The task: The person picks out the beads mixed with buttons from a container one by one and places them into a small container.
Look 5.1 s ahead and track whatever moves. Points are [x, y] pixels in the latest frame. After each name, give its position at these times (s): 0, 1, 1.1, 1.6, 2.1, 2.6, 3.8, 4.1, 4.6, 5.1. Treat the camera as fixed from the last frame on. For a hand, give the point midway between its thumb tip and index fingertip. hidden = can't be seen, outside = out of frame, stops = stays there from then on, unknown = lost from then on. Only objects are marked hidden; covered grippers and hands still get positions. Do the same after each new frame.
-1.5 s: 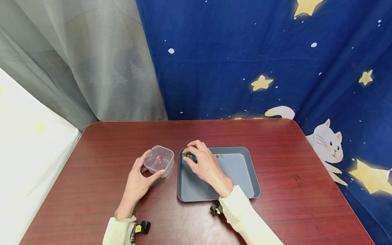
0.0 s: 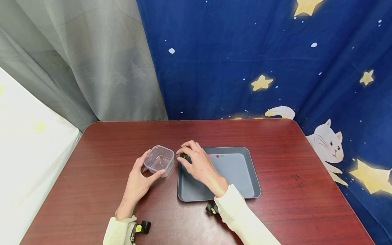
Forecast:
small clear bead: [177, 156] [173, 155] [173, 156] [172, 155] [171, 155] [168, 156] [163, 157] stops
right hand: [173, 157] [169, 157] [169, 157] [168, 156] [167, 157] [165, 157] [159, 159] stops

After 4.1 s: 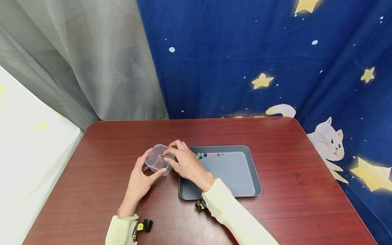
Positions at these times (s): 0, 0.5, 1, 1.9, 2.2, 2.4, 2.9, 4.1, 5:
right hand: [160, 158] [161, 159] [162, 158] [167, 156] [170, 156] [172, 155] [179, 156] [193, 156] [195, 156]

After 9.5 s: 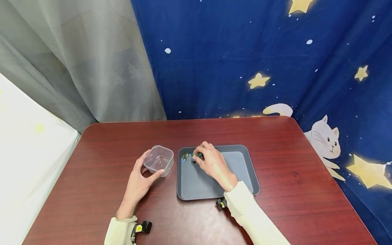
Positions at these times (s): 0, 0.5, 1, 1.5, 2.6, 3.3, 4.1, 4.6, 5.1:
yellow-green glass bead: [194, 155] [192, 155] [188, 154] [186, 154] [183, 154] [180, 154] [175, 156] stops
right hand: [190, 157] [188, 158] [183, 157] [182, 157] [178, 156] [175, 157] [171, 158] [169, 158] [167, 159]

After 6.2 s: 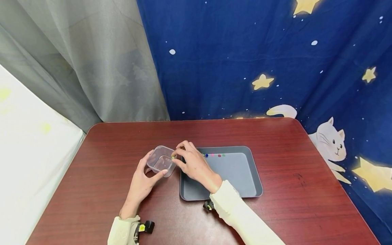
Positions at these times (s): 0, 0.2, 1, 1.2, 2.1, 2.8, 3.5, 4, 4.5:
yellow-green glass bead: [173, 158] [172, 158] [162, 158] stops
right hand: [168, 160] [167, 160] [169, 161] [169, 161] [172, 158] [181, 156] [188, 156] [192, 158] [193, 159]

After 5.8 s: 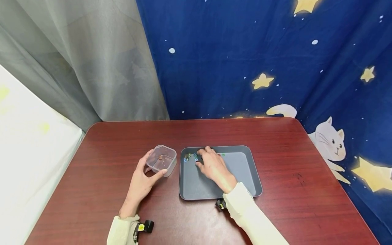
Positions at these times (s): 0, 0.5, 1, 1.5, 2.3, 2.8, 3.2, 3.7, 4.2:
clear bluish glass bead: [196, 155] [196, 155] [197, 157] [198, 158] [199, 159] [194, 157] [191, 156] [189, 155] [188, 154]
right hand: [193, 159] [191, 159] [192, 160] [194, 161] [195, 161] [190, 159] [187, 157] [185, 157] [184, 157]

